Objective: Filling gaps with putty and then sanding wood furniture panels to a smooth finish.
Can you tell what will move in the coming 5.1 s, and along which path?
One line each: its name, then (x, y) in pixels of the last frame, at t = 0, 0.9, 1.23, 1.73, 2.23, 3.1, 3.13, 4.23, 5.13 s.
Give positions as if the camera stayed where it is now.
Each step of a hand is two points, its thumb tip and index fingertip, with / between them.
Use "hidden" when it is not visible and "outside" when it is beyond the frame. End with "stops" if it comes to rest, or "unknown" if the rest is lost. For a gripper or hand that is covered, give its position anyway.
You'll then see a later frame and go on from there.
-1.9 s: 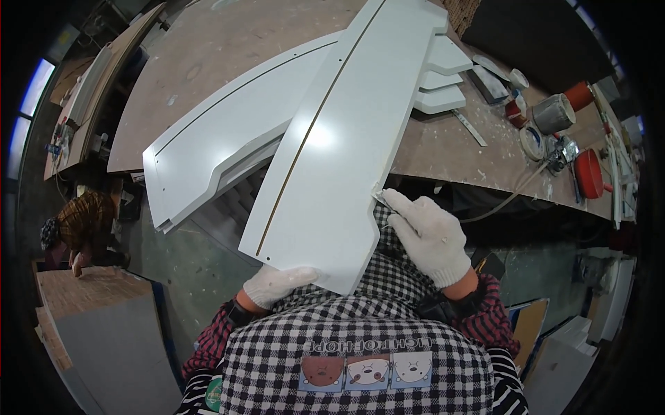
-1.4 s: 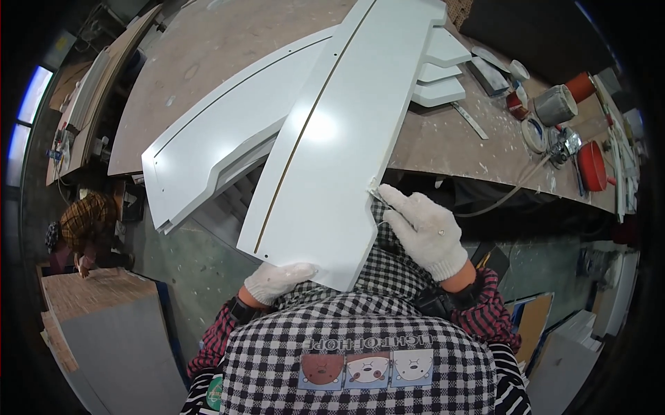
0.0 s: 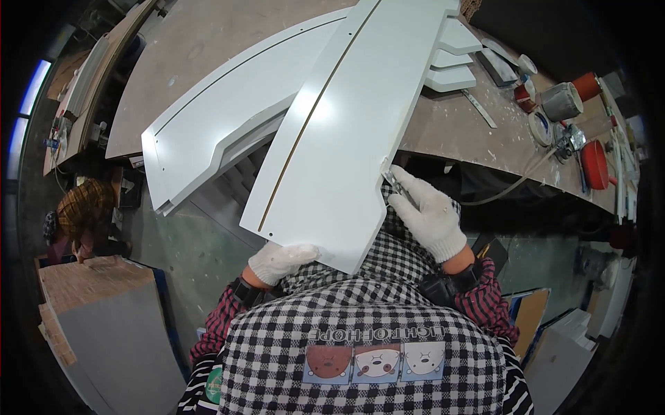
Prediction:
left hand: (313, 251)/(318, 249) (313, 251)/(319, 249) (315, 248)/(320, 248) (311, 246)/(317, 245) (312, 239)/(321, 239) (318, 251)/(322, 244) (318, 248)/(322, 243) (312, 247)/(321, 229) (290, 246)/(293, 234)
right hand: (395, 200)/(395, 168) (400, 207)/(400, 177) (404, 208)/(406, 177) (397, 205)/(398, 173) (394, 203)/(392, 173) (402, 192)/(401, 159) (402, 192)/(400, 159) (396, 198)/(396, 167) (400, 199)/(398, 170)

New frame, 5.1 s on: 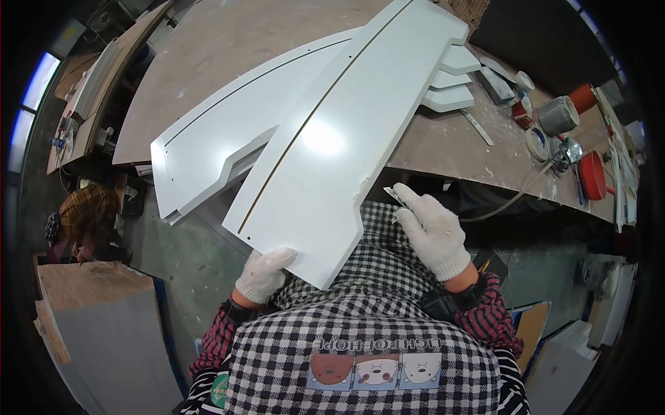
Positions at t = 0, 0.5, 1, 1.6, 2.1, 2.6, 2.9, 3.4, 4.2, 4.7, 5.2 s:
small metal scraper blade: (395, 196) (394, 190) (384, 195) (380, 199) (388, 186) (385, 187) (378, 198) (375, 203) (379, 213) (398, 199) (376, 195)
left hand: (293, 259)/(297, 246) (305, 259)/(309, 249) (307, 258)/(314, 251) (309, 258)/(315, 247) (310, 259)/(316, 251) (310, 258)/(317, 245) (312, 256)/(318, 240) (308, 253)/(316, 245) (313, 252)/(318, 236) (314, 256)/(319, 250) (315, 257)/(320, 250)
right hand: (402, 214)/(400, 186) (401, 208)/(398, 180) (395, 213)/(391, 187) (395, 217)/(386, 192) (400, 205)/(394, 177) (401, 204)/(394, 181) (396, 214)/(388, 193) (391, 223)/(383, 199) (389, 226)/(380, 206) (404, 214)/(400, 188) (399, 213)/(386, 192)

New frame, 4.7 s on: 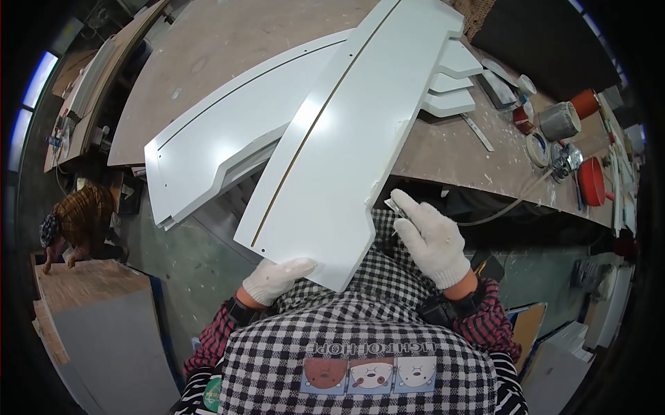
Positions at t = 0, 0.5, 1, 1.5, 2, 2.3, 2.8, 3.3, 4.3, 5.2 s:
small metal scraper blade: (395, 207) (372, 204) (376, 195) (368, 206) (372, 194) (372, 202) (369, 204) (378, 190) (381, 189) (374, 206)
left hand: (309, 263)/(314, 256) (310, 264)/(315, 256) (310, 263)/(315, 257) (309, 263)/(316, 255) (308, 262)/(315, 252) (308, 263)/(316, 251) (309, 262)/(316, 253) (311, 265)/(317, 255) (309, 263)/(316, 250) (307, 260)/(313, 243)
right hand: (401, 223)/(397, 196) (396, 222)/(382, 200) (398, 214)/(389, 195) (398, 227)/(381, 205) (393, 215)/(382, 193) (395, 220)/(383, 198) (401, 227)/(384, 204) (395, 211)/(388, 188) (395, 211)/(391, 188) (390, 226)/(384, 205)

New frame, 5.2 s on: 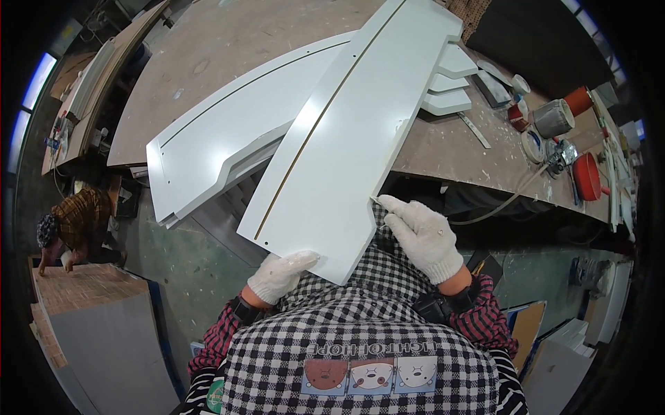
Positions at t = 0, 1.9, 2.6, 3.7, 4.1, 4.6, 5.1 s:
small metal scraper blade: (376, 201) (374, 209) (377, 211) (389, 185) (384, 182) (386, 193) (398, 133)
left hand: (310, 257)/(316, 240) (310, 256)/(316, 238) (309, 254)/(316, 242) (284, 268)/(305, 257) (293, 255)/(302, 243) (290, 258)/(299, 248) (290, 260)/(299, 250)
right hand: (392, 220)/(385, 200) (388, 224)/(380, 205) (384, 224)/(378, 208) (401, 208)/(398, 185) (401, 207)/(396, 179) (401, 214)/(394, 193) (402, 157)/(403, 129)

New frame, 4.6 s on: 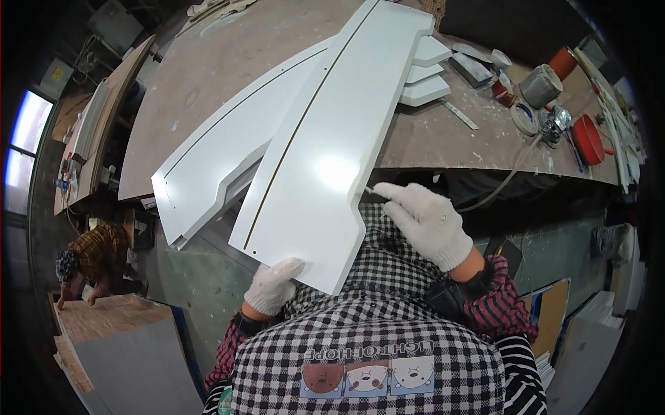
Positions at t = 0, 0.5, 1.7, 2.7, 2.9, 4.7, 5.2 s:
white grooved furniture panel: (328, 129) (329, 128) (304, 125) (303, 121) (308, 117) (294, 111) (289, 120)
small metal scraper blade: (371, 190) (376, 131) (451, 108) (461, 116) stops
round pneumatic sander: (555, 122) (555, 122) (555, 122) (555, 122) (555, 122) hidden (555, 136)
left hand: (295, 266)/(303, 256) (293, 267)/(301, 257) (216, 216)/(234, 203) (218, 217)/(231, 208) (219, 213)/(234, 204) (205, 215)/(220, 208) (207, 212)/(229, 207)
right hand: (390, 208)/(380, 190) (385, 153)/(381, 126) (458, 135)/(453, 115) (353, 151)/(350, 109) (347, 165)/(341, 123) unknown

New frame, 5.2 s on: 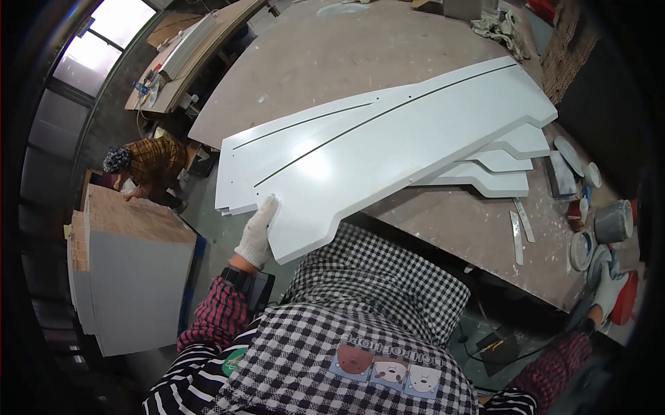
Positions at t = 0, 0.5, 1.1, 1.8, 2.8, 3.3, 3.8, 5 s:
white grooved furniture panel: (376, 145) (383, 149) (403, 170) (411, 154) (439, 150) (421, 144) (415, 146) (371, 150)
round pneumatic sander: (601, 270) (586, 291) (430, 251) (474, 270) (483, 271) (452, 247) (487, 209) (448, 201)
left hand: (270, 195)/(291, 198) (286, 200)/(306, 201) (308, 236)/(331, 234) (300, 234)/(307, 244) (330, 207)/(341, 195) (291, 221)/(309, 218) (296, 236)/(320, 227) (275, 263)/(298, 250)
right hand: (610, 265)/(625, 273) (583, 298)/(605, 301) (425, 270)/(455, 234) (457, 282)/(510, 249) (456, 281)/(502, 245) (429, 262)/(463, 228) (465, 201)/(495, 165) (439, 198)/(464, 149)

